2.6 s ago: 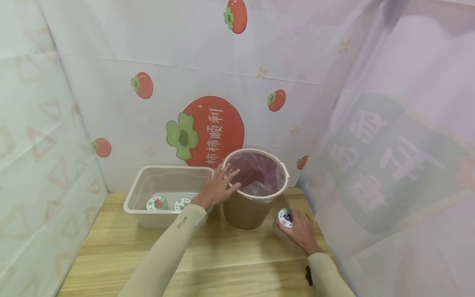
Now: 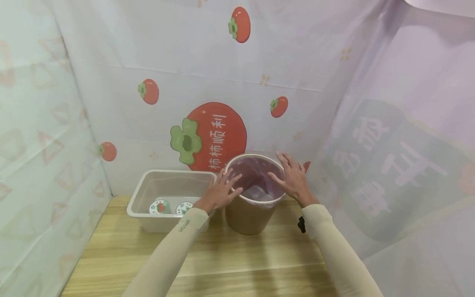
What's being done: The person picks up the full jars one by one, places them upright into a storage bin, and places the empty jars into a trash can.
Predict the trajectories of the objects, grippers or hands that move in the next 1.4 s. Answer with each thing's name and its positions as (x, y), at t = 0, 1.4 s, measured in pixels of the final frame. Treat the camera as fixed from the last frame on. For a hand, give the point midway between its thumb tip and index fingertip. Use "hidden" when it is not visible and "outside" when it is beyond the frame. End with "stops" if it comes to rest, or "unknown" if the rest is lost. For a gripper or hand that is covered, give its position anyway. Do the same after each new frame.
left hand: (241, 182) (215, 185)
right hand: (274, 164) (248, 174)

